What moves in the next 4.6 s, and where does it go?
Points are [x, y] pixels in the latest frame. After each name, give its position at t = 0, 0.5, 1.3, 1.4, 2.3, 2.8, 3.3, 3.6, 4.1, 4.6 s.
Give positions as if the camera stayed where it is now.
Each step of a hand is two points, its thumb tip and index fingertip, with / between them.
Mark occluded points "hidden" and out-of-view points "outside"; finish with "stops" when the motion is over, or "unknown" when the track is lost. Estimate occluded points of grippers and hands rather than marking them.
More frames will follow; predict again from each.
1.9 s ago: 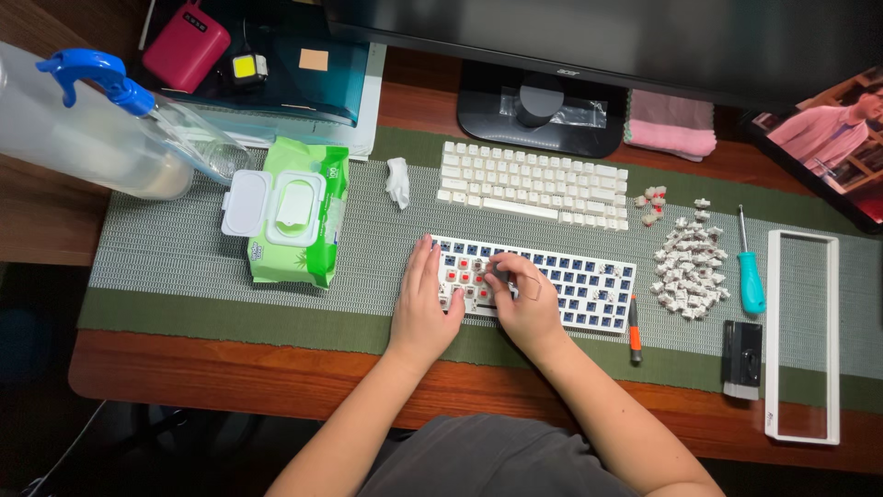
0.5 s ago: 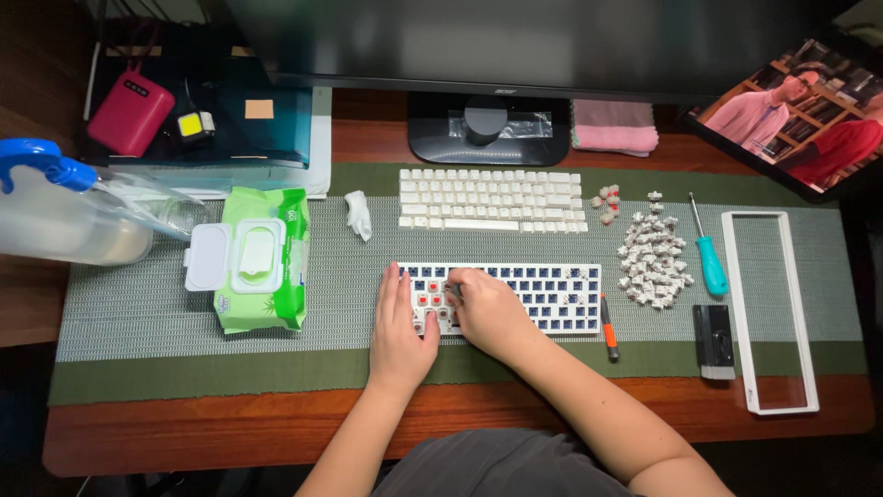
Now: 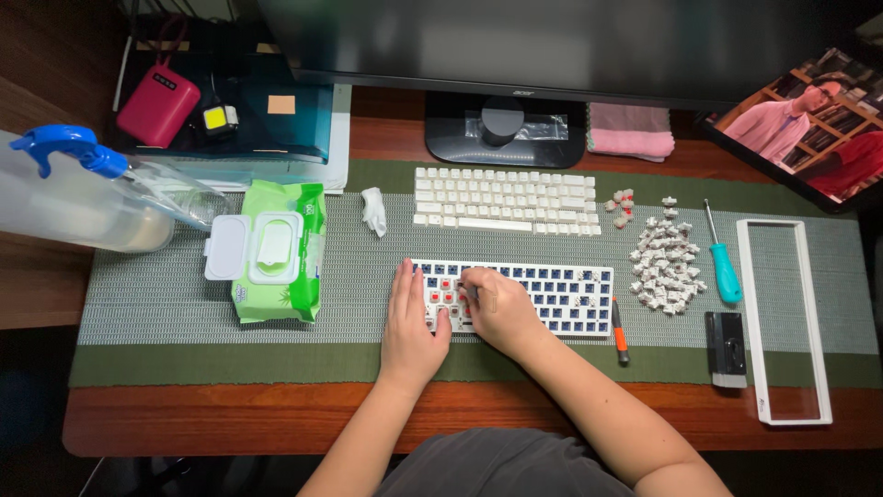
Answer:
switch puller with dark grip and wire loops: [472, 291] [522, 314] [678, 338] [702, 340] [700, 337] [546, 297] [501, 292] [494, 294] stops
small white keyboard switch: hidden [481, 303] [610, 313] [608, 300] [638, 281] hidden hidden hidden hidden hidden
left hand: [442, 312]/[417, 269] [474, 320]/[476, 291] [609, 318]/[612, 307] [614, 308]/[615, 293] [612, 278]/[617, 265] [435, 295]/[430, 277] [453, 308]/[439, 278] stops
right hand: [464, 288]/[469, 278] [498, 322]/[525, 308] [654, 335]/[671, 329] [680, 335]/[693, 330] [677, 328]/[685, 321] [528, 305]/[528, 293] [487, 297]/[487, 283] [482, 297]/[482, 284] stops

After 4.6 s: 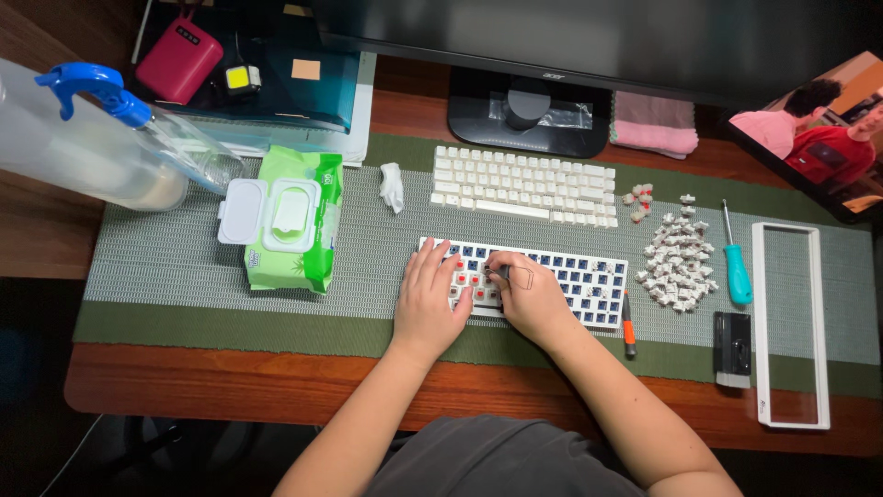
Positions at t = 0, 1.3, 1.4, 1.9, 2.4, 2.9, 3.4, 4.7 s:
switch puller with dark grip and wire loops: [505, 272] [673, 334] [683, 338] [692, 344] [694, 337] [708, 335] [697, 325] [523, 283]
small white keyboard switch: hidden [609, 316] [617, 320] [632, 328] [632, 316] hidden hidden [633, 262]
left hand: [467, 290]/[456, 257] [606, 324]/[612, 311] [620, 329]/[623, 317] [638, 340]/[639, 324] [636, 325]/[643, 307] [634, 261]/[639, 251] [620, 262]/[623, 261] [456, 274]/[457, 258]
right hand: [492, 276]/[494, 264] [646, 329]/[659, 328] [647, 330]/[671, 332] [661, 337]/[684, 342] [665, 326]/[686, 330] [683, 321]/[699, 321] [678, 313]/[688, 310] [507, 283]/[519, 279]

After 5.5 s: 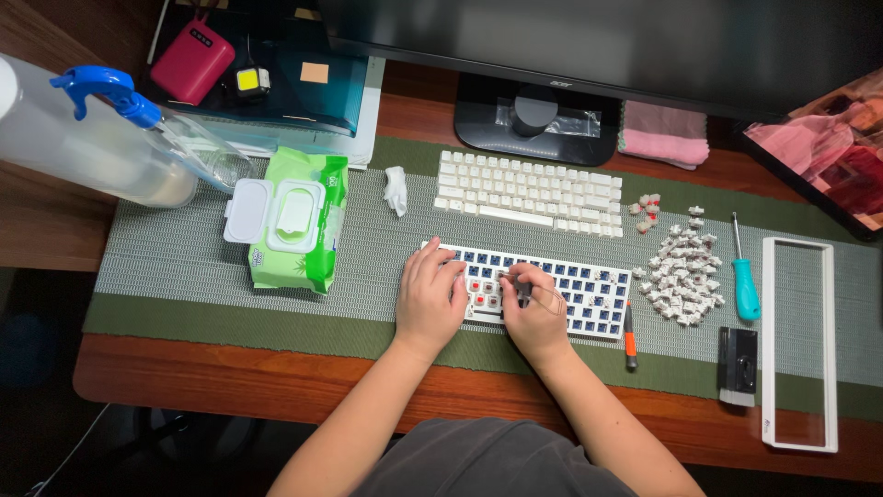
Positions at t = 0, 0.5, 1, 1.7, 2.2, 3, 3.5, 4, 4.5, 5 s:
switch puller with dark grip and wire loops: [521, 287] [522, 285] [520, 278] [519, 275] [536, 274] [658, 344] [697, 366] [713, 348] [704, 338] [702, 328]
small white keyboard switch: hidden hidden hidden hidden [514, 277] [602, 328] [636, 330] [622, 252] hidden hidden
left hand: [459, 278]/[460, 266] [461, 278]/[461, 266] [460, 277]/[462, 265] [461, 277]/[463, 265] [461, 277]/[461, 267] [603, 337]/[603, 324] [632, 335]/[637, 325] [616, 253]/[628, 248] [625, 260]/[633, 254] [615, 232]/[623, 224]
right hand: [504, 281]/[522, 277] [508, 288]/[522, 275] [504, 281]/[513, 269] [504, 280]/[511, 270] [515, 277]/[527, 266] [628, 339]/[650, 333] [661, 350]/[680, 352] [684, 335]/[700, 332] [676, 327]/[692, 323] [680, 326]/[693, 312]

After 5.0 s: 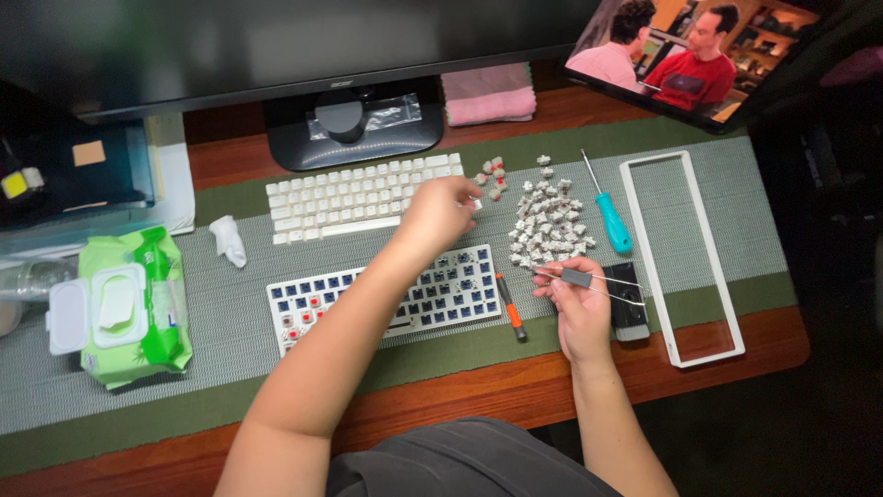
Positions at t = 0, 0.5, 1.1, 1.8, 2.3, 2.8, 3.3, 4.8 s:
switch puller with dark grip and wire loops: [575, 277] [550, 228] [507, 202] [425, 313] [364, 300] [348, 300] [332, 300] [504, 301]
left hand: [470, 210]/[478, 200] [376, 248]/[378, 238] [337, 251]/[340, 242] [395, 358]/[386, 353] [317, 334]/[284, 305] [333, 335]/[295, 299] [334, 333]/[296, 298] [451, 289]/[458, 281]
right hand: [556, 282]/[564, 264] [547, 222]/[536, 223] [500, 207]/[487, 207] [428, 320]/[424, 307] [351, 309]/[343, 298] [335, 306]/[329, 294] [330, 306]/[319, 296] [475, 304]/[497, 298]

